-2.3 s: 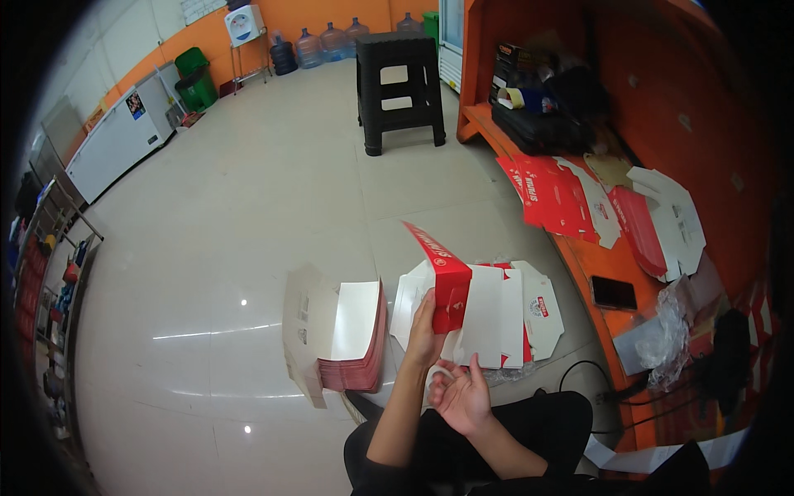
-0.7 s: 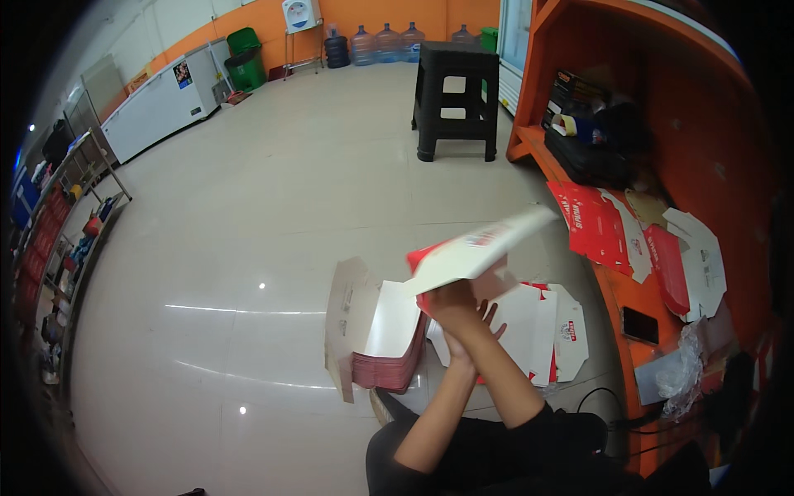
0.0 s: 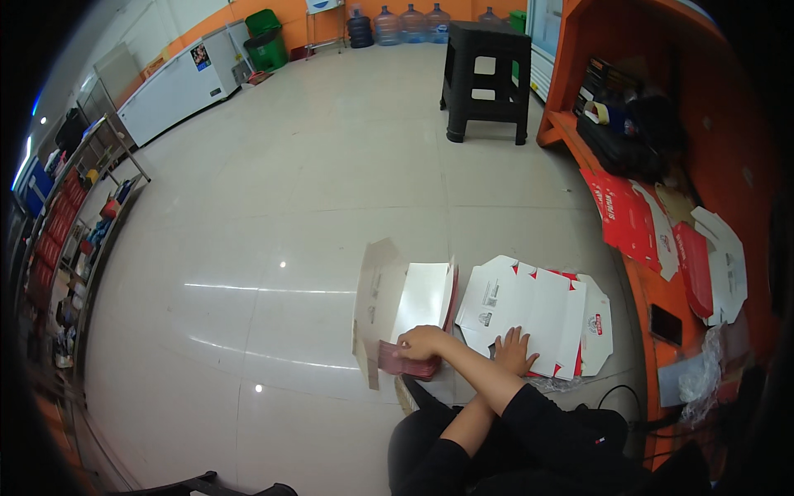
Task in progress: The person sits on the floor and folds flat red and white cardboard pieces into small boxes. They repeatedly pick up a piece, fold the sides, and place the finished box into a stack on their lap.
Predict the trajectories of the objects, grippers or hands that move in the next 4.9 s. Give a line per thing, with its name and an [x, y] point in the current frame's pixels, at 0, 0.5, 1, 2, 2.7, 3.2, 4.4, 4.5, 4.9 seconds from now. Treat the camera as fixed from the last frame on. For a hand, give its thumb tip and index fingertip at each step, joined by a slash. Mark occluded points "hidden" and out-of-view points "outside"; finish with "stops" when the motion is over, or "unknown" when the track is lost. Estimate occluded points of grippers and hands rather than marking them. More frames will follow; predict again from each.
red and white cardboard box: [524, 316] [529, 314] [540, 312] [544, 313] [544, 311] [547, 332] [554, 306] [548, 301] [529, 285]
left hand: [534, 357]/[526, 335] [527, 367]/[528, 356] [538, 349]/[531, 347] [419, 294]/[418, 286] [521, 343]/[516, 316] [532, 339]/[533, 346] [523, 300]/[538, 310] [517, 297]/[532, 305] [495, 288]/[493, 280]
right hand: [393, 357]/[402, 347] [547, 368]/[549, 335] [575, 334]/[581, 331] [575, 331]/[582, 329] [579, 326]/[581, 326] [582, 319]/[583, 315] [555, 379]/[500, 402] [539, 368]/[503, 378] [558, 317]/[557, 316]

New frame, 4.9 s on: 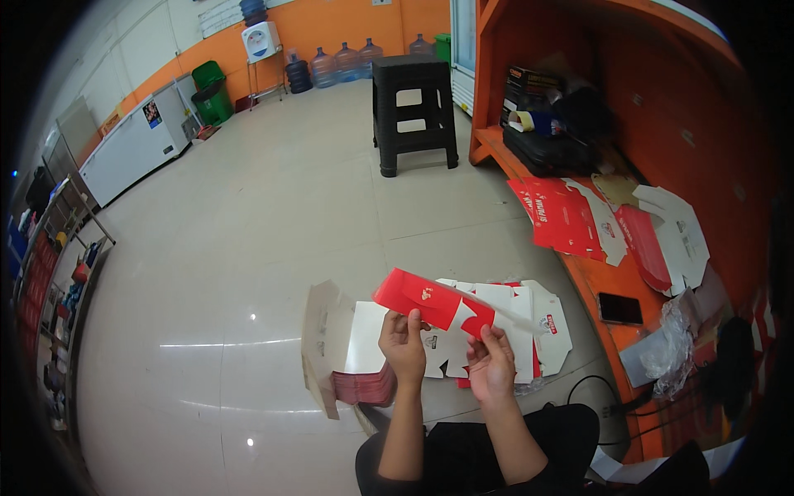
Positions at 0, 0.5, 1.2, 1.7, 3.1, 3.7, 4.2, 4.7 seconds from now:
red and white cardboard box: [440, 305] [443, 291] [437, 293] [371, 293] [361, 334] stops
red and white cardboard box: [465, 347] [465, 347] [465, 347] [465, 347] [494, 335] [485, 335] [476, 315] [484, 283]
left hand: [416, 311]/[414, 305] [435, 320]/[428, 309] [445, 323]/[441, 305] [490, 375]/[490, 349] [494, 351]/[496, 355] [493, 350]/[493, 360] [463, 322]/[471, 320] [451, 319]/[448, 314]
right hand: [486, 328]/[486, 327] [451, 325]/[463, 327] [458, 318]/[466, 313] [360, 336]/[348, 326] [530, 330]/[534, 319] [513, 352]/[512, 341] [505, 366]/[489, 362] [517, 334]/[517, 333]

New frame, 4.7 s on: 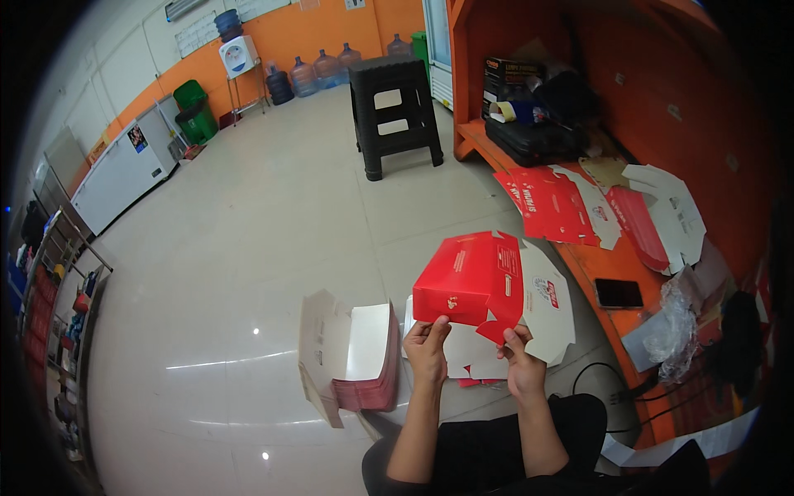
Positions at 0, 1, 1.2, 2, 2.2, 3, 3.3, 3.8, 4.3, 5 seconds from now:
red and white cardboard box: [471, 283] [367, 294] [356, 335] [356, 345] stops
red and white cardboard box: [471, 352] [471, 352] [471, 352] [464, 342] [478, 338] [487, 336] [486, 332] [453, 311] [441, 290] [443, 293]
left hand: [444, 320]/[441, 316] [497, 382]/[493, 353] [495, 381]/[492, 360] [492, 351]/[491, 354] [497, 350]/[498, 359] [508, 363]/[506, 368] [498, 346]/[502, 358] [454, 321]/[460, 330] [437, 319]/[433, 314] [459, 324]/[459, 314]
right hand: [512, 330]/[512, 330] [367, 338]/[359, 328] [353, 373]/[351, 368] [536, 345]/[540, 335] [546, 337]/[547, 328] [526, 344]/[524, 339] [517, 351]/[518, 344] [515, 359]/[495, 357] [511, 319]/[510, 318] [455, 309]/[455, 298]

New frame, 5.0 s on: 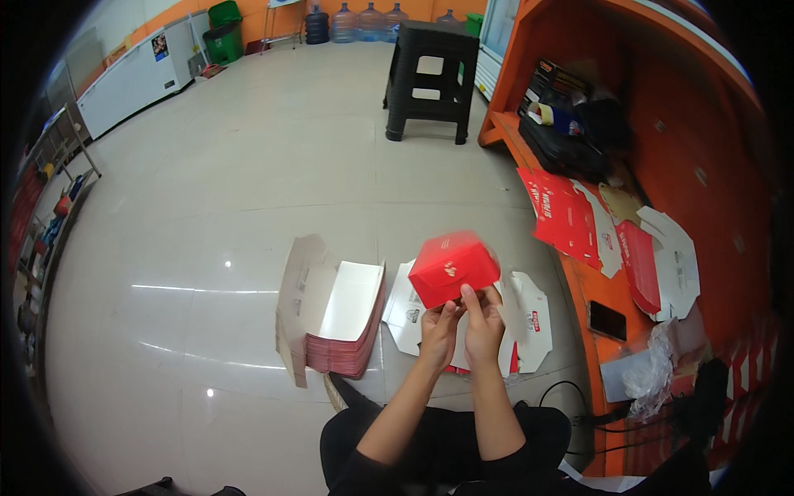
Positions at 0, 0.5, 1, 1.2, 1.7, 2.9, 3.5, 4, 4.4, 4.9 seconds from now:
red and white cardboard box: [454, 270] [344, 293] [339, 300] [339, 300] [339, 300] [339, 300] [339, 300] hidden hidden hidden
red and white cardboard box: [457, 325] [457, 325] [462, 324] [485, 327] [503, 320] [469, 275] [455, 267] [342, 296] stops
red and white cardboard box: hidden hidden [464, 276] [464, 276] [464, 276] [464, 276] [464, 276] [464, 276] [456, 306] [494, 309]
left hand: [457, 306]/[458, 295] [469, 372]/[473, 354] [481, 344]/[476, 344] [479, 341]/[474, 346] [478, 356]/[473, 350] [438, 295]/[434, 286] [466, 314]/[453, 289] [466, 373]/[475, 360] [478, 352]/[478, 347] [478, 340]/[472, 342]
right hand: [461, 289]/[463, 279] [329, 334]/[329, 326] [520, 366]/[523, 333] [530, 337]/[532, 333] [508, 347]/[512, 344] [480, 316]/[490, 320] [443, 283]/[443, 276] [318, 339]/[324, 333] [425, 342]/[424, 318] [528, 327]/[531, 324]

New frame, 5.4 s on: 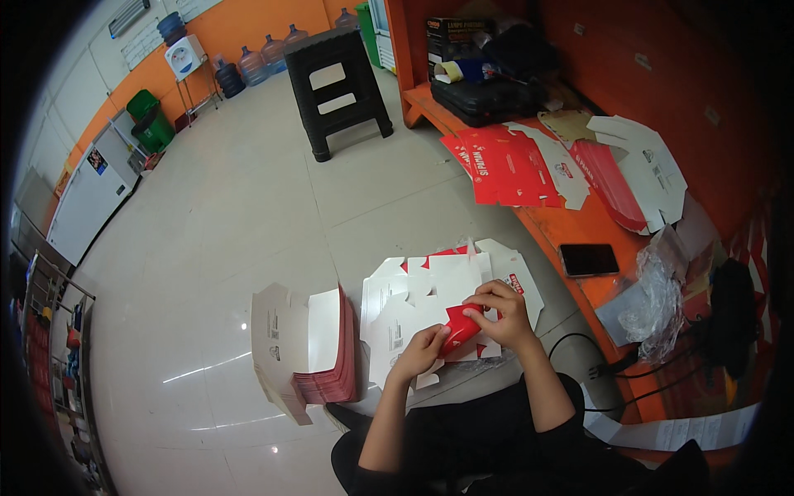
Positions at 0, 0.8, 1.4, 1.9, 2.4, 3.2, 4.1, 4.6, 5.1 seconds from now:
red and white cardboard box: [437, 320] [412, 339] [361, 302] [301, 321] [323, 328] [307, 328] [330, 326] [341, 295] [300, 315]
left hand: [447, 327]/[451, 341] [444, 338]/[443, 338] [369, 316]/[383, 316] [367, 314]/[356, 302] [385, 316]/[369, 302] [375, 319]/[358, 308] [392, 324]/[377, 314] [405, 317]/[391, 303] [468, 362]/[470, 336]
right hand: [470, 312]/[472, 303] [466, 335]/[459, 325] [436, 396]/[381, 401] [433, 310]/[437, 301] [421, 323]/[432, 322] [406, 322]/[419, 321] [417, 320]/[428, 325] [411, 301]/[418, 292] [316, 354]/[310, 349]

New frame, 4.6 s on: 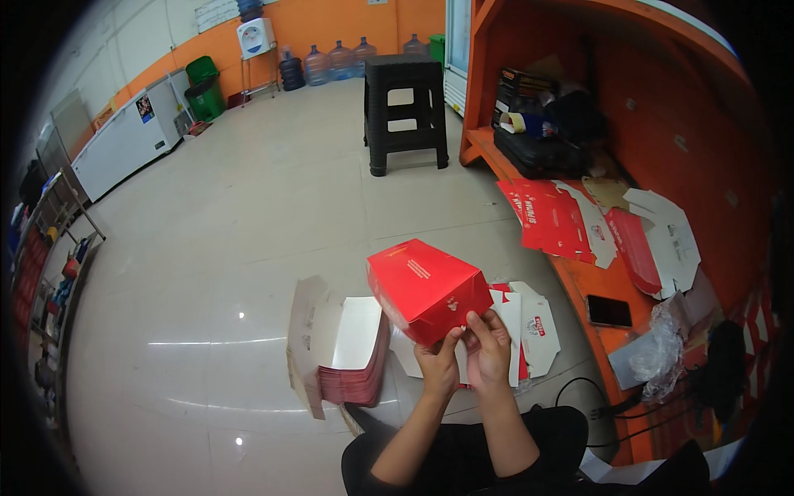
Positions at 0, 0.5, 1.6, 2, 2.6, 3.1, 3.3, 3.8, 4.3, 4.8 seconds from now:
red and white cardboard box: [429, 290] [344, 311] [345, 333] stops
red and white cardboard box: [499, 322] [499, 322] [446, 333] [440, 340] [510, 327] [504, 320] [493, 317] [440, 287] [455, 296] [427, 264]
left hand: [459, 327]/[447, 313] [480, 390]/[487, 366] [486, 376]/[482, 376] [489, 367]/[482, 370] [471, 353]/[470, 358] [471, 364]/[465, 365] [456, 326]/[467, 339] [416, 317]/[419, 304] [442, 324]/[431, 311] [473, 349]/[465, 327]
right hand: [472, 312]/[478, 306] [343, 353]/[336, 347] [336, 375]/[342, 368] [489, 393]/[482, 345] [507, 335]/[510, 325] [490, 352]/[487, 346] [478, 371]/[479, 360] [476, 347]/[469, 346] [469, 327]/[481, 328] [392, 307]/[391, 299]

